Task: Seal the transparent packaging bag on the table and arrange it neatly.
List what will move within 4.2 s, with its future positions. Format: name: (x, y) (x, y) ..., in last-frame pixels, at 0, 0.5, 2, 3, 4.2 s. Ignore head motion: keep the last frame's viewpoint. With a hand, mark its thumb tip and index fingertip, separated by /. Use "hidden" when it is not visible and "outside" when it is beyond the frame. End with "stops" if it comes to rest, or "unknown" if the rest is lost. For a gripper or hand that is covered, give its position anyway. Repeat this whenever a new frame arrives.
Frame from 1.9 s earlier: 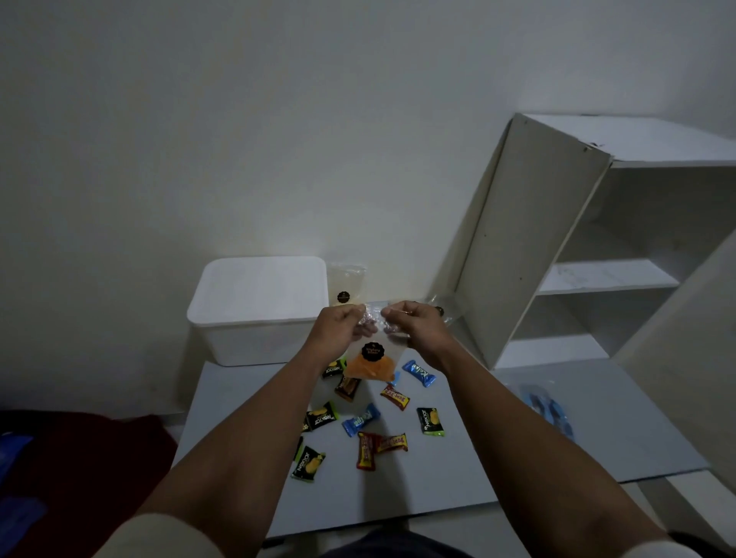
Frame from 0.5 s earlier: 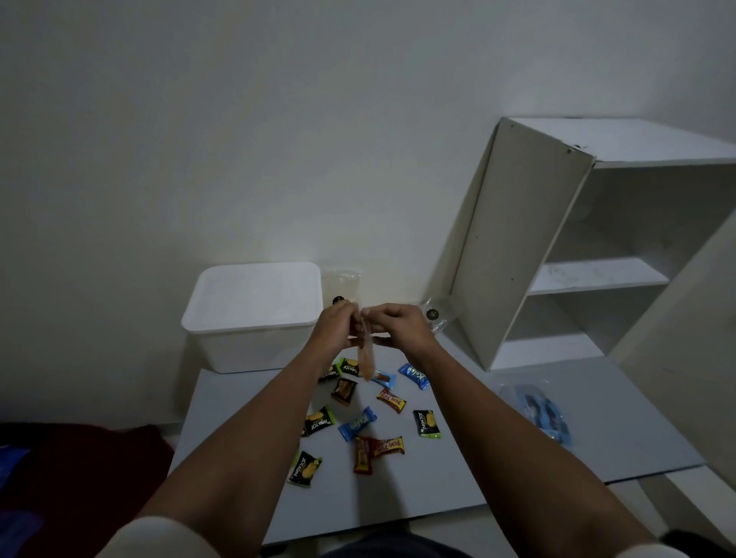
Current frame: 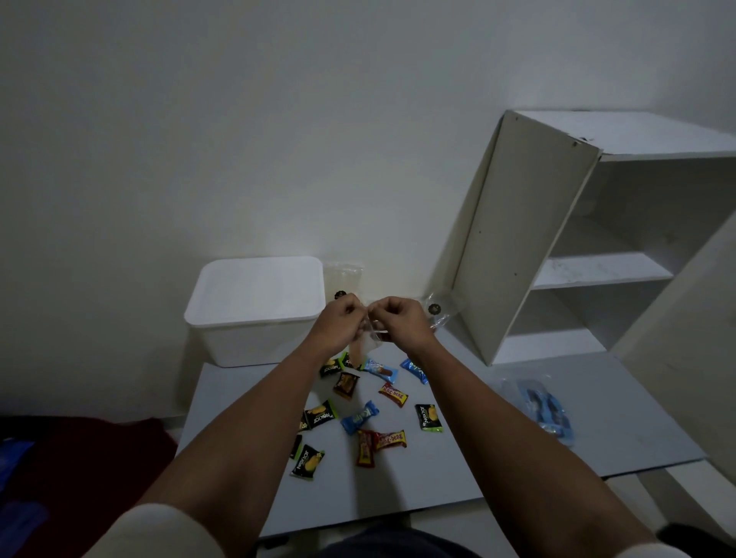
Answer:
clear bag of orange snacks: (360, 342) (360, 332) (374, 335) (373, 303) (369, 296)
left hand: (362, 309)/(363, 320) (361, 304)/(357, 318) (364, 307)/(368, 317) (361, 301)/(365, 307) (406, 306)/(405, 301)
right hand: (372, 310)/(368, 317) (372, 314)/(368, 310) (384, 302)/(379, 308) (385, 304)/(380, 302) (423, 300)/(428, 302)

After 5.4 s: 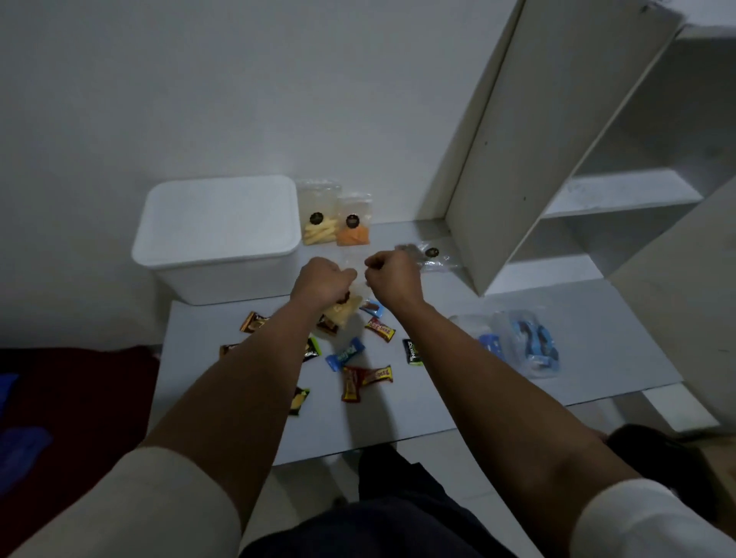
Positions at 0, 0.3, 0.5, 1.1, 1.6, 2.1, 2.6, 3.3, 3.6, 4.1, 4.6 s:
clear bag of yellow sticks: (344, 299) (331, 308) (331, 310) (339, 327) (347, 325) (345, 327) (339, 327) (342, 314) (345, 317) (339, 321) (337, 326)
left hand: (351, 273)/(344, 291) (329, 275)/(319, 295) (315, 275)/(315, 262) (318, 275)/(325, 287) (334, 275)/(339, 284) (340, 276)/(342, 283) (343, 274)/(341, 278) (332, 267)/(344, 278) (326, 267)/(338, 276) (323, 265)/(339, 284) (326, 270)/(337, 281)
right hand: (372, 272)/(366, 265) (356, 280)/(346, 274) (346, 271)/(343, 277) (354, 283)/(352, 276) (350, 279)/(352, 284) (357, 285)/(360, 288) (360, 281)/(362, 285) (369, 272)/(370, 280) (368, 271)/(372, 283) (355, 277)/(359, 286) (358, 285)/(370, 295)

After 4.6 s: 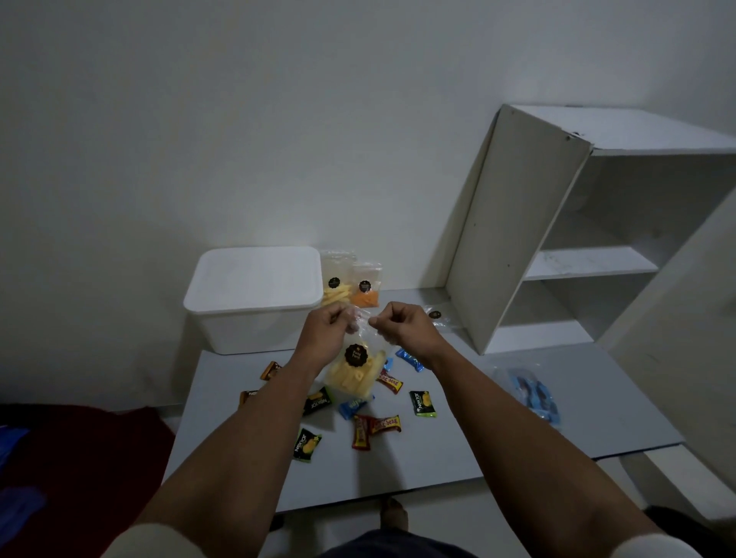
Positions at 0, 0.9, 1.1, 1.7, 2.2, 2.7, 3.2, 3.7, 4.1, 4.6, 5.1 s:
clear bag of yellow sticks: (355, 357) (366, 333) (367, 338) (363, 334) (358, 334) (369, 303) (390, 309) (399, 287) (392, 283) stops
clear bag of dark snacks: (436, 315) (436, 315) (436, 315) (436, 315) (436, 315) (436, 315) (436, 315) (436, 315) (436, 315) (437, 257) (434, 267)
left hand: (348, 310)/(357, 321) (359, 304)/(363, 320) (351, 307)/(356, 319) (357, 304)/(359, 322) (351, 310)/(350, 321) (365, 306)/(366, 313) (381, 300)/(382, 304) (388, 288)/(386, 291) (385, 289)/(382, 291) (418, 320)/(419, 319) (412, 327)/(409, 327)
right hand: (374, 323)/(383, 333) (364, 311)/(361, 318) (362, 310)/(363, 320) (365, 307)/(363, 315) (363, 321)/(360, 318) (378, 313)/(375, 316) (412, 281)/(408, 285) (405, 290)/(404, 285) (398, 285)/(400, 278) (435, 310)/(447, 306) (444, 327)/(451, 324)

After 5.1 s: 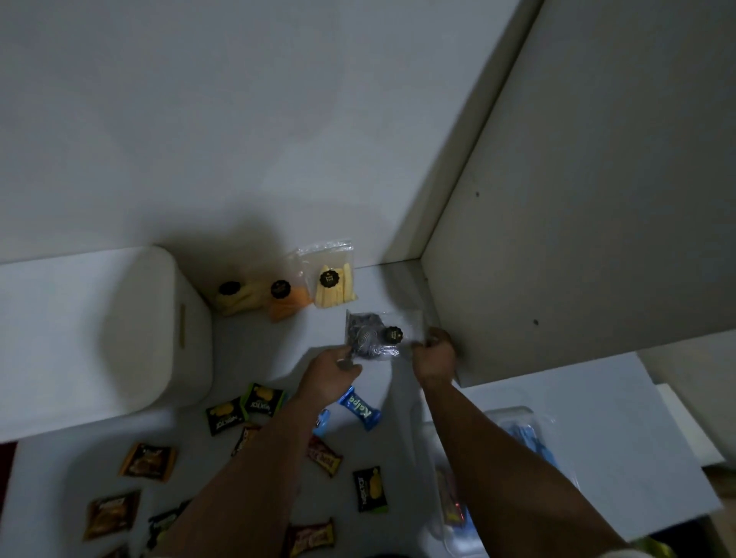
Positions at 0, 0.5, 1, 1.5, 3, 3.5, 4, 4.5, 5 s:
clear bag of dark snacks: (383, 335) (384, 341) (279, 508) outside outside outside outside outside outside
left hand: (359, 368)/(357, 358) (349, 387)/(342, 370) (285, 443)/(285, 449) outside outside outside outside outside outside
right hand: (412, 348)/(424, 335) (398, 342)/(402, 338) (299, 454)/(319, 451) outside outside outside outside outside outside

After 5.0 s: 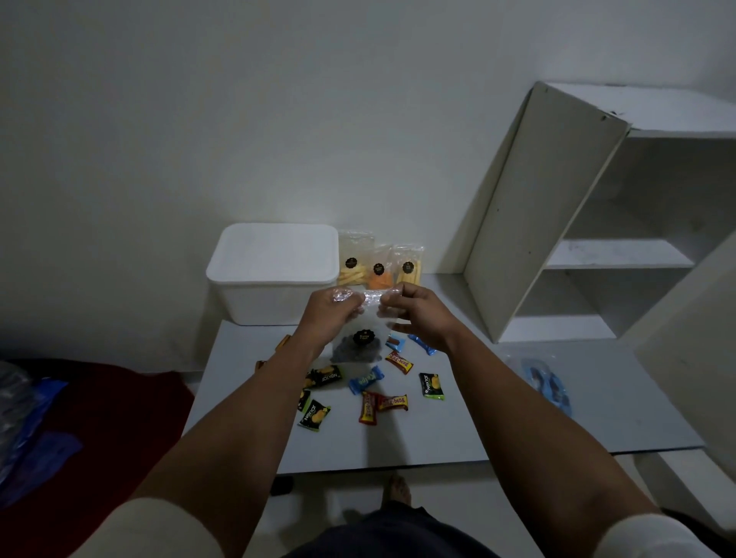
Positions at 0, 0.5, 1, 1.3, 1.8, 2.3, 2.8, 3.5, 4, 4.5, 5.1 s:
clear bag of dark snacks: (362, 334) (373, 330) (375, 332) (380, 333) (365, 352) (374, 337) (356, 341) (355, 332) (355, 329) (365, 306) (364, 302)
left hand: (361, 296)/(363, 302) (350, 289)/(361, 299) (364, 293)/(370, 298) (359, 291)/(370, 301) (356, 306)/(365, 320) (353, 299)/(358, 311) (357, 298)/(357, 310) (354, 296)/(356, 312) (353, 286)/(353, 303) (358, 279)/(354, 290) (365, 276)/(361, 291)
right hand: (384, 299)/(385, 302) (396, 291)/(390, 294) (390, 297)/(388, 299) (390, 295)/(392, 301) (380, 314)/(381, 319) (367, 307)/(370, 312) (364, 307)/(362, 312) (368, 306)/(365, 312) (364, 290)/(367, 303) (371, 281)/(369, 288) (374, 288)/(374, 288)

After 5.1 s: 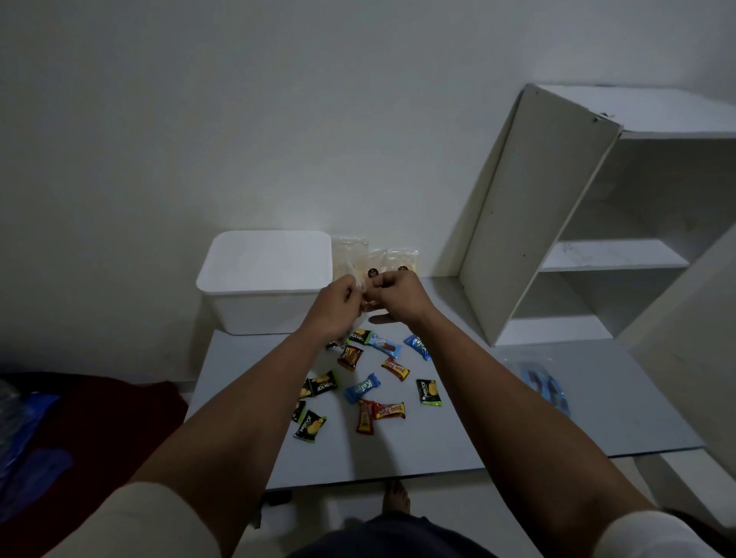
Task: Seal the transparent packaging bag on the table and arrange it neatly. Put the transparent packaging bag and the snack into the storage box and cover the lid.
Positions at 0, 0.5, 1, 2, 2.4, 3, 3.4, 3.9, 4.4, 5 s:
clear bag of dark snacks: (358, 312) (377, 313) (419, 296) (436, 273) (437, 267) stops
white storage box lid: (267, 261) (267, 261) (267, 261) (267, 261) (267, 261) (267, 261) (261, 252) (345, 233) (415, 306) (414, 310)
left hand: (357, 285)/(354, 300) (362, 296)/(354, 272) (413, 279)/(411, 283) (434, 276)/(424, 268) (414, 273)/(414, 269) (219, 266)/(190, 261) (192, 260)/(192, 265) (286, 237)/(279, 228) (376, 304)/(370, 303) (402, 338)/(369, 317)
right hand: (367, 297)/(367, 297) (400, 289)/(396, 294) (434, 294)/(434, 290) (453, 276)/(450, 275) (438, 275)/(440, 273) (324, 269)/(329, 272) (319, 260)/(320, 256) (405, 265)/(403, 265) (474, 319)/(474, 324) (461, 326)/(461, 324)

